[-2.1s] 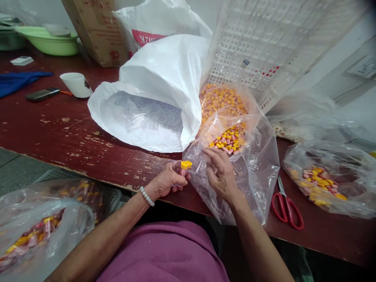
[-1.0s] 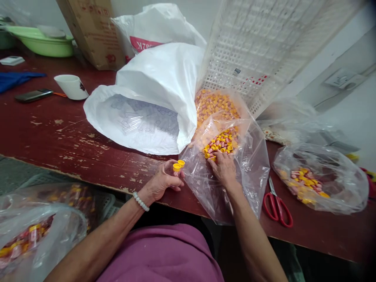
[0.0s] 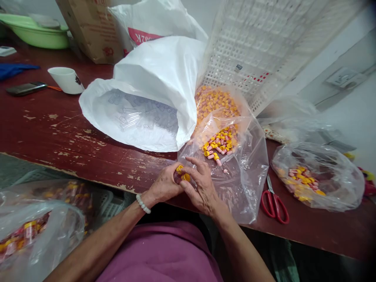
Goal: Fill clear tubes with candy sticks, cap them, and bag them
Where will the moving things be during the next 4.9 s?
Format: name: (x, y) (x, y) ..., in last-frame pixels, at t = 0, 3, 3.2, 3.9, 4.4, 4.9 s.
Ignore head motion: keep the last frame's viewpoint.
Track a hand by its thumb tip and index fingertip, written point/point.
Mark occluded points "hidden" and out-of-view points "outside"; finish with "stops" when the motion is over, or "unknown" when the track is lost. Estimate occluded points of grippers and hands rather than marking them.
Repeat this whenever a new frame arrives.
left hand: (185, 183)/(186, 177) (10, 257)/(19, 251) (42, 179)/(59, 173) (126, 130)/(132, 128) (135, 122)/(145, 120) (149, 128)/(150, 125)
right hand: (184, 178)/(181, 171) (150, 161)/(145, 155) (160, 130)/(157, 128) (150, 128)/(148, 125) (156, 142)/(153, 128) (157, 136)/(158, 124)

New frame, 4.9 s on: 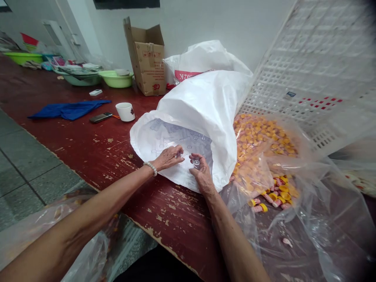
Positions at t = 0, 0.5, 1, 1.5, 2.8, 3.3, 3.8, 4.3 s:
bunch of clear tubes: (195, 163) (178, 176) (180, 171) (187, 172) (201, 206) (208, 219) (205, 214) (213, 216)
yellow-capped candy stick: hidden hidden hidden hidden (256, 212) (219, 217) (214, 210) (222, 214)
left hand: (183, 159)/(184, 155) (182, 169)/(185, 171) (181, 172)/(184, 160) (190, 185)/(191, 159) (210, 222)/(215, 203) (212, 241)/(221, 218) (210, 240)/(215, 217) (214, 242)/(223, 216)
right hand: (191, 170)/(192, 155) (185, 173)/(175, 156) (192, 168)/(193, 159) (186, 176)/(191, 161) (260, 218)/(258, 209) (252, 234)/(242, 216) (253, 206)/(248, 201) (265, 213)/(255, 205)

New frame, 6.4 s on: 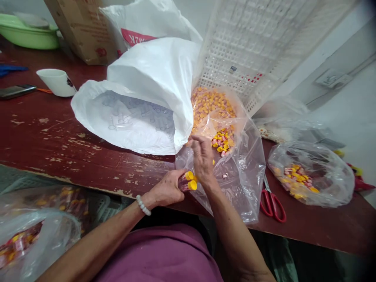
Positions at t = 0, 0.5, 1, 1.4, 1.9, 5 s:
bunch of clear tubes: (187, 182) (171, 166) (180, 169) (182, 172) (173, 171) hidden
left hand: (180, 193)/(189, 184) (173, 182)/(178, 170) (177, 182)/(184, 172) (180, 189)/(187, 175) (180, 185)/(180, 177) (102, 127)/(114, 120)
right hand: (194, 145)/(192, 138) (202, 158)/(202, 152) (189, 157)/(186, 145) (197, 146)/(194, 135) (168, 187)/(167, 168) (166, 127)/(158, 120)

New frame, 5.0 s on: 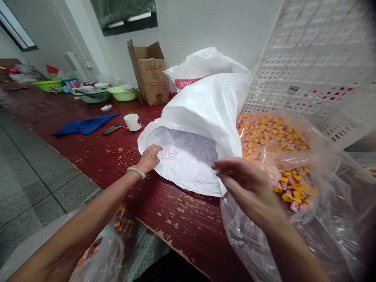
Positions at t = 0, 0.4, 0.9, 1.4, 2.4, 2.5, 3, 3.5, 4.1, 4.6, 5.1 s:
bunch of clear tubes: hidden (168, 151) (174, 151) (178, 151) (182, 175) (182, 177) (194, 202) (208, 217) (217, 227) (214, 221) (219, 229)
yellow-capped candy stick: hidden hidden hidden hidden hidden hidden hidden hidden (229, 224) (222, 217) (229, 223)
left hand: (154, 156)/(163, 150) (154, 152)/(162, 152) (163, 152)/(168, 149) (174, 158)/(174, 155) (190, 180)/(188, 170) (193, 185)/(190, 173) (210, 217)/(205, 195) (219, 238)/(217, 213) (219, 248)/(227, 231) (225, 248)/(225, 227) (233, 260)/(234, 234)
right hand: (214, 166)/(205, 158) (179, 149)/(172, 146) (182, 153)/(178, 147) (179, 151)/(181, 146) (171, 183)/(183, 158) (172, 189)/(184, 161) (283, 193)/(286, 189) (283, 204)/(281, 198) (256, 243)/(240, 223) (271, 196)/(276, 190) (272, 212)/(264, 202)

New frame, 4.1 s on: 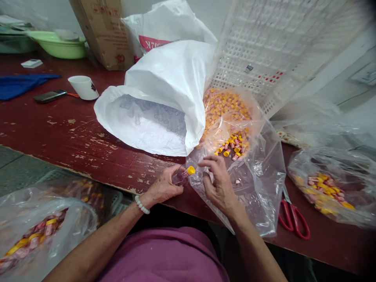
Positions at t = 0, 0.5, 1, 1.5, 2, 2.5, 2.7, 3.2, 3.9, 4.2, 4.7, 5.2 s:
bunch of clear tubes: (180, 175) (178, 171) (181, 174) (185, 176) (178, 171) (185, 178) (187, 180) (188, 180) (184, 176) (183, 174) (185, 178) (181, 176)
yellow-capped candy stick: hidden hidden (212, 157) (188, 176) (179, 171) hidden hidden hidden hidden hidden hidden hidden
yellow-capped candy stick: hidden hidden hidden hidden hidden (203, 164) (196, 169) hidden hidden hidden hidden hidden
yellow-capped candy stick: hidden hidden hidden hidden hidden hidden hidden hidden hidden (214, 149) (194, 170) hidden
left hand: (182, 188)/(188, 176) (185, 186)/(186, 174) (189, 190)/(192, 176) (189, 192)/(191, 179) (183, 185)/(185, 172) (187, 192)/(191, 176) (186, 195)/(193, 182) (188, 197)/(193, 186) (186, 195)/(189, 182) (187, 193)/(190, 180) (187, 195)/(190, 187) (188, 199)/(195, 192)
right hand: (205, 177)/(195, 166) (221, 152)/(225, 148) (217, 157)/(213, 153) (203, 179)/(193, 170) (215, 153)/(219, 151) (208, 165)/(205, 157) (200, 171)/(194, 160) (212, 156)/(206, 150) (221, 148)/(224, 147) (218, 150)/(216, 147) (192, 175)/(185, 169) (184, 153)/(187, 137)

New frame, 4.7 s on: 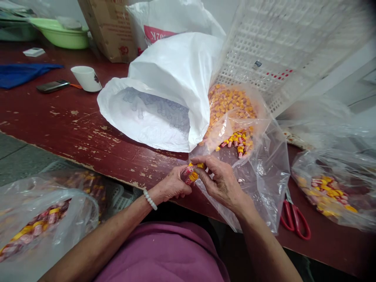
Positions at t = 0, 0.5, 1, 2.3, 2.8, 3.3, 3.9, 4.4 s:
bunch of clear tubes: (189, 174) (184, 172) (180, 169) (26, 224) hidden hidden hidden hidden
left hand: (189, 191)/(192, 183) (190, 195)/(197, 188) (188, 184)/(191, 176) (42, 235)/(47, 220) unknown
right hand: (196, 170)/(190, 164) (189, 148)/(193, 132) (179, 192)/(188, 155) (143, 197)/(142, 169) (141, 191)/(131, 175) (178, 124)/(175, 117) (190, 127)/(186, 118) (185, 130)/(179, 124)

